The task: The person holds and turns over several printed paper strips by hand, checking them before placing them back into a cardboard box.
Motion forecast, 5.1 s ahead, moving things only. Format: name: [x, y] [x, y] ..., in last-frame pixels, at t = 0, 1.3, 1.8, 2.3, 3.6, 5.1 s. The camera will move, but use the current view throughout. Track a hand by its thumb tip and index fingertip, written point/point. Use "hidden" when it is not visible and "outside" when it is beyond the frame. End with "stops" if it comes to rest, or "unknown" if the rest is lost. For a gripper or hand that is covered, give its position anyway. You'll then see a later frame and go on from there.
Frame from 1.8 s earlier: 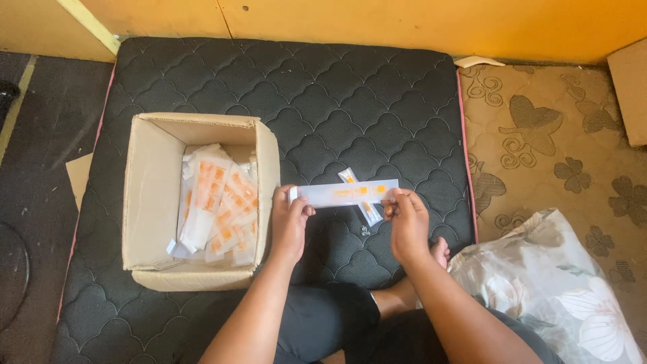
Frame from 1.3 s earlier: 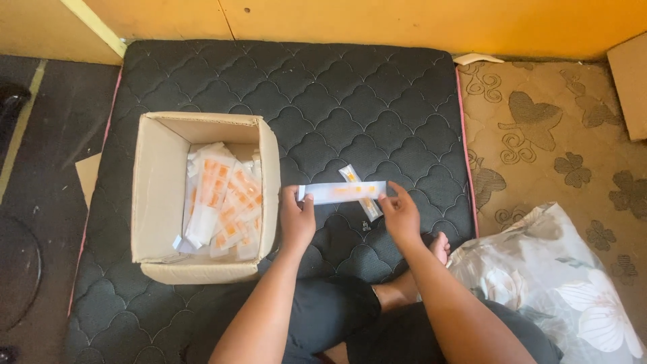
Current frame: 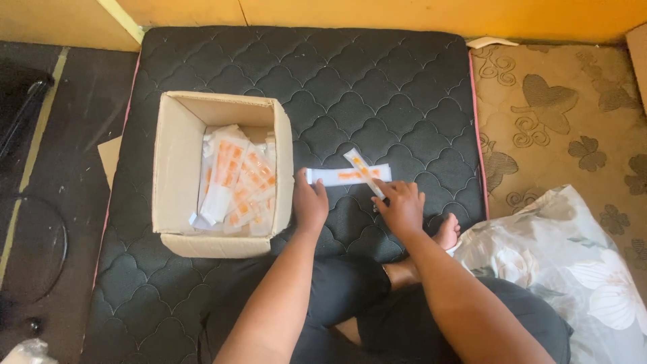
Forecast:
translucent strip with orange print: hidden hidden hidden [213, 147] [356, 163] [347, 160]
left hand: [316, 181]/[306, 171] [219, 194]/[217, 194] [208, 202]/[209, 193] [196, 175]/[203, 156] [335, 167]/[335, 170] [322, 161]/[323, 164]
right hand: [376, 200]/[376, 184] [240, 193]/[245, 188] [230, 198]/[234, 189] [242, 198]/[229, 189] [382, 169]/[380, 167] [399, 163]/[393, 159]

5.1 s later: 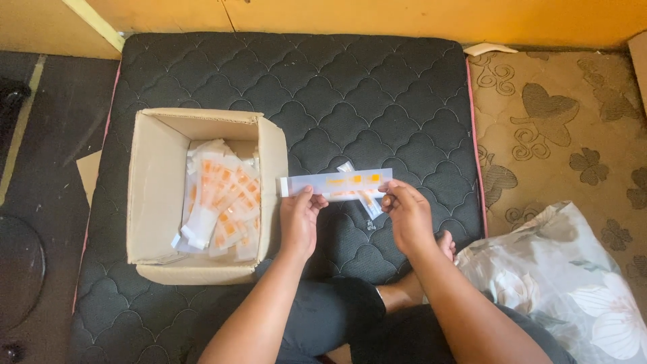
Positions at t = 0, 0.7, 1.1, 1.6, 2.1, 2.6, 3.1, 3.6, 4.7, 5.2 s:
translucent strip with orange print: [337, 183] [338, 183] [338, 183] [335, 185] [357, 209] [346, 215] [330, 206] [329, 207] [332, 209] [338, 212]
left hand: [310, 185]/[311, 188] [311, 183]/[311, 187] [311, 182]/[311, 187] [311, 183]/[310, 186] [345, 199]/[349, 199] [340, 199]/[342, 205] [317, 183]/[320, 186] [316, 181]/[319, 187] [320, 183]/[322, 189] [327, 185]/[333, 189]
right hand: [392, 185]/[385, 181] [392, 185]/[387, 180] [392, 186]/[386, 180] [387, 188]/[390, 174] [357, 204]/[358, 215] [349, 213]/[351, 222] [334, 252]/[332, 248] [334, 263]/[330, 254] [337, 265]/[331, 255] [333, 249]/[329, 244]

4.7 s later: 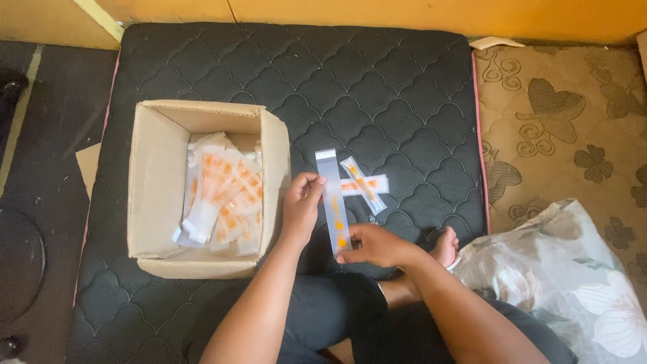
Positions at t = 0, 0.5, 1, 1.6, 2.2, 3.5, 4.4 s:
translucent strip with orange print: [335, 204] [341, 207] [377, 189] [371, 187] [361, 185] [361, 184] [365, 179]
left hand: [323, 177]/[325, 184] [330, 179]/[336, 184] [358, 204]/[356, 210] [321, 193]/[317, 203] [310, 185]/[311, 193] [310, 187]/[308, 194] [308, 177]/[315, 182]
right hand: [340, 260]/[333, 251] [336, 245]/[331, 239] [359, 197]/[360, 199] [388, 182]/[381, 187] [403, 174]/[392, 177] [405, 174]/[393, 176] [404, 174]/[399, 170]

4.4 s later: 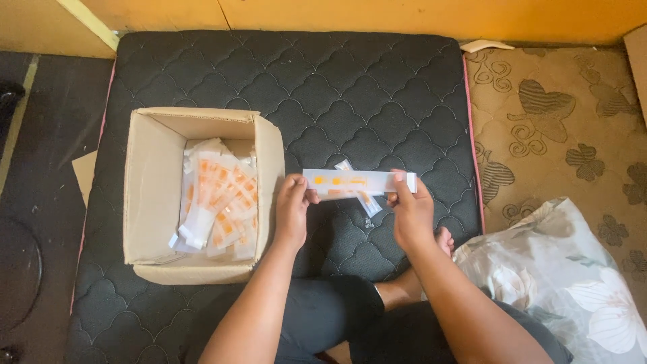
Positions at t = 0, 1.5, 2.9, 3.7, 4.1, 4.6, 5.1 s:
translucent strip with orange print: [359, 181] [334, 230] [330, 238] [331, 240] [331, 240] [344, 214] [369, 192]
left hand: [303, 180]/[310, 186] [315, 186]/[319, 193] [313, 186]/[315, 193] [313, 187]/[316, 193] [314, 188]/[318, 194] [314, 180]/[329, 188] [343, 201]/[340, 195]
right hand: [397, 176]/[393, 172] [331, 242]/[331, 243] [332, 276]/[331, 268] [334, 276]/[331, 270] [335, 276]/[332, 269] [333, 233]/[330, 224] [358, 199]/[360, 197]

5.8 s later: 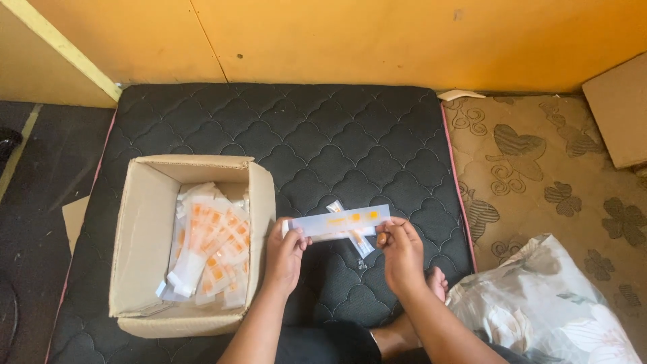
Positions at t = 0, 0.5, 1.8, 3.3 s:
translucent strip with orange print: [337, 222] [336, 222] [338, 222] [338, 245]
left hand: [305, 230]/[298, 224] [304, 229]/[298, 224] [303, 225]/[301, 224] [341, 236]/[341, 242]
right hand: [389, 225]/[386, 220] [389, 224]/[385, 222] [391, 225]/[385, 222] [343, 248]/[343, 253]

